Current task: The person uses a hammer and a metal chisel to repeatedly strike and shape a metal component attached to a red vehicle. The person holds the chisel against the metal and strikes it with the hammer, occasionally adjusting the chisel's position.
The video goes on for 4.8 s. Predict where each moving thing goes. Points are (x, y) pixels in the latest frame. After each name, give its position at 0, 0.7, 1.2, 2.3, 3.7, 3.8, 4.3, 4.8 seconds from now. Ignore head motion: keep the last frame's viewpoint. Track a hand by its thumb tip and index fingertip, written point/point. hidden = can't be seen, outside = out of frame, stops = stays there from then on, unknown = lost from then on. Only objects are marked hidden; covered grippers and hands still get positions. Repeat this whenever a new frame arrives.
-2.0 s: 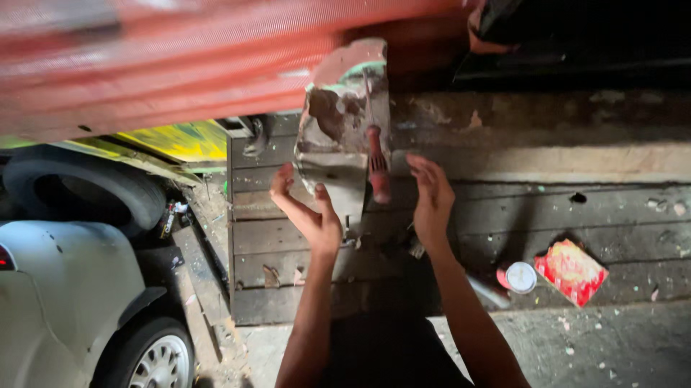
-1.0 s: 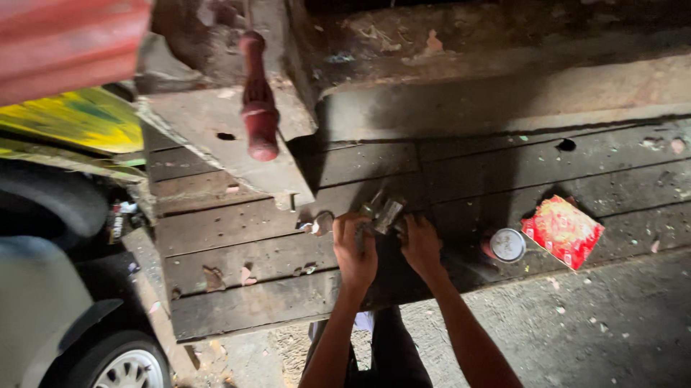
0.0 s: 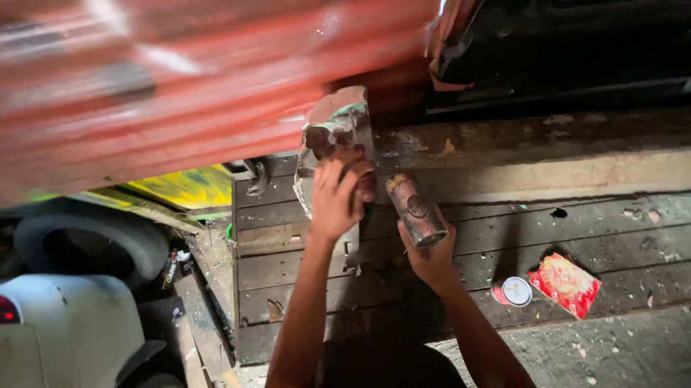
metal-headed hammer: (419, 218) (394, 238) (394, 241) (385, 222) (445, 232) (476, 268) (450, 221) (451, 215)
red-handled chisel: (364, 175) (359, 167) (357, 166) (358, 156) (376, 150) (377, 152) (379, 146) (369, 173)
left hand: (359, 188)/(365, 164) (352, 165)/(360, 144) (356, 166)/(359, 146) (357, 154)/(363, 136) (369, 145)/(373, 124) (369, 148)/(374, 132) (366, 144)/(372, 120) (367, 170)/(370, 151)
right hand: (399, 223)/(408, 212) (378, 242)/(393, 226) (378, 248)/(395, 227) (380, 235)/(399, 214) (406, 239)/(422, 225) (416, 263)/(434, 248) (417, 228)/(424, 217) (427, 221)/(433, 213)

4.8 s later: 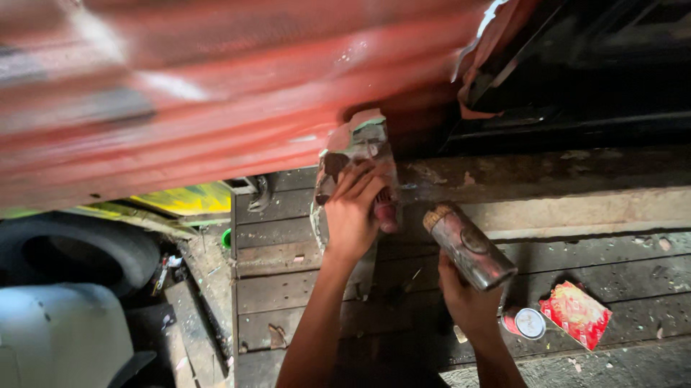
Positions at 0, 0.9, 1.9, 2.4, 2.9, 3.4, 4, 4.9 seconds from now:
metal-headed hammer: (469, 252) (440, 308) (448, 297) (475, 329) stops
red-handled chisel: (383, 205) (408, 307) (431, 316) (422, 290) stops
pink chip of body filler: (365, 117) (365, 117) (365, 117) (365, 117) (365, 117) (365, 117) (368, 126) (362, 220)
left hand: (381, 201)/(386, 182) (409, 329)/(420, 312) (430, 316)/(441, 292) (423, 322)/(433, 305) (363, 277)/(378, 264) (344, 168)/(354, 156) (356, 153)/(353, 126) (336, 251)/(334, 226)
right hand: (442, 255)/(448, 247) (427, 314)/(436, 301) (442, 295)/(445, 281) (449, 288)/(447, 280) (420, 236)/(417, 230) (395, 135)/(397, 123) (380, 130)/(381, 117) (382, 219)/(387, 209)

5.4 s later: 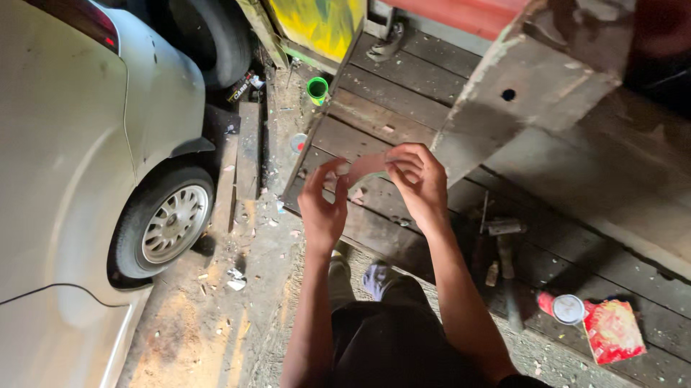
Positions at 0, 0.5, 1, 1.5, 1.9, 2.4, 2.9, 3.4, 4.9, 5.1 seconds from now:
pink chip of body filler: (369, 165) (354, 170) (341, 174) (341, 174) (341, 174) (341, 174) (341, 174) (341, 174) hidden hidden
long rusty metal bumper: (599, 156) (599, 156) (599, 156) (599, 156) (599, 156) outside outside (622, 199) stops
left hand: (341, 178)/(339, 160) (341, 157)/(351, 145) (447, 157)/(460, 147) (487, 96)/(465, 60) (483, 35)/(474, 24) (493, 72)/(490, 41) (483, 79)/(485, 41) (527, 62)/(527, 26) outside outside
right hand: (389, 168)/(397, 152) (424, 166)/(427, 159) (523, 179)/(519, 171) (558, 123)/(571, 107) (573, 83)/(588, 61) (543, 124)/(559, 93) (555, 120)/(571, 80) (589, 114)/(613, 76) outside outside

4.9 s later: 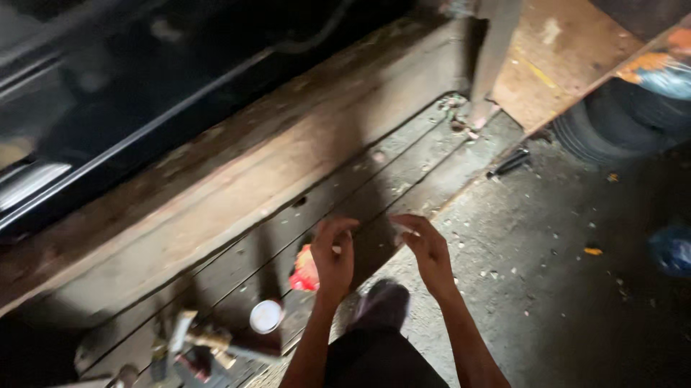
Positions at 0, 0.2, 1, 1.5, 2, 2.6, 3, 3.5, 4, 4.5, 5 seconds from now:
left hand: (345, 234)/(353, 224) (381, 194)/(389, 181) (453, 58)/(451, 38) outside outside (423, 30)/(382, 30) (417, 36)/(379, 38) (407, 48)/(369, 50) (409, 23)/(366, 19) (406, 42)/(365, 25) (402, 39)/(362, 25)
right hand: (408, 234)/(397, 220) (447, 195)/(439, 179) outside outside outside (449, 18)/(458, 3) (446, 24)/(450, 13) (438, 28)/(446, 7) (436, 9)/(426, 0) (438, 26)/(425, 12) (438, 16)/(427, 6)

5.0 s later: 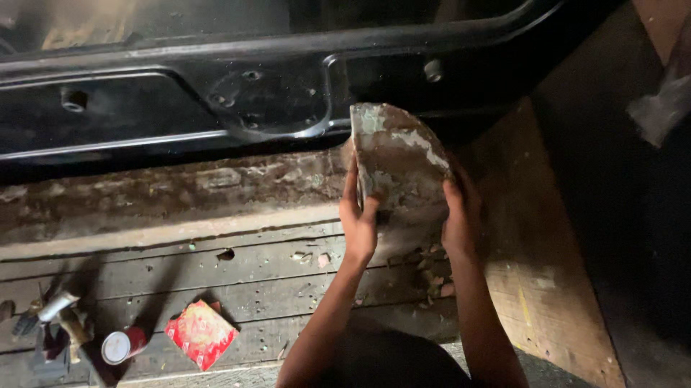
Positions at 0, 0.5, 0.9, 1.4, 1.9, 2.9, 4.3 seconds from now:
metal-headed hammer: (78, 334) (78, 334) (78, 334) (78, 334) (78, 334) (78, 334) (62, 329)
red-handled chisel: (48, 336) (48, 336) (48, 336) (48, 336) (48, 336) (48, 336) outside
long rusty metal bumper: (232, 202) (38, 230) stops
left hand: (377, 196)/(355, 153) (361, 237)/(346, 200) (293, 362)/(278, 336) outside outside outside/(35, 377) outside
right hand: (449, 183)/(453, 161) (421, 217)/(448, 187) (325, 307)/(318, 297) outside outside (57, 361)/(62, 352) (47, 347)/(65, 327)

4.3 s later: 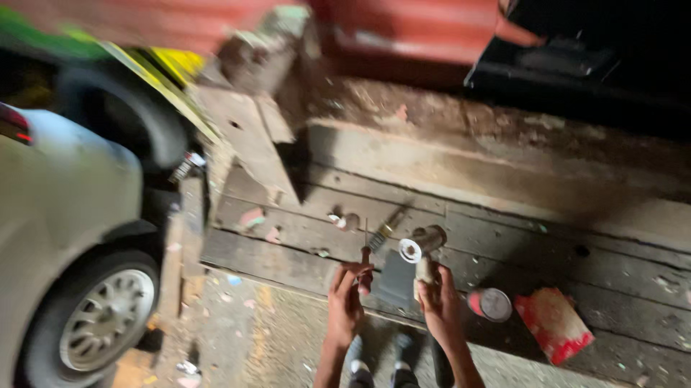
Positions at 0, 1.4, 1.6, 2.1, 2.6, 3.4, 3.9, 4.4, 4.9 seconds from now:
metal-headed hammer: (425, 264) (391, 125) (388, 123) (387, 122) (365, 135) (368, 164) (394, 219) (403, 206) (413, 187)
red-handled chisel: (365, 267) (305, 83) (305, 75) (306, 81) (305, 75) (320, 76) (321, 69) (317, 76) (323, 81)
left hand: (355, 286)/(369, 264) (298, 106)/(306, 69) (291, 96)/(308, 58) (297, 93)/(310, 51) (301, 85)/(306, 50) (309, 95)/(322, 49) (317, 78)/(326, 47) (309, 88)/(323, 53) (314, 93)/(323, 56)
right hand: (418, 278)/(424, 263) (374, 143)/(381, 116) (369, 141)/(379, 123) (361, 144)/(366, 128) (338, 157)/(345, 150) (334, 177)/(345, 175) (335, 196)/(351, 180) (351, 194)/(379, 176) (368, 179)/(384, 175)

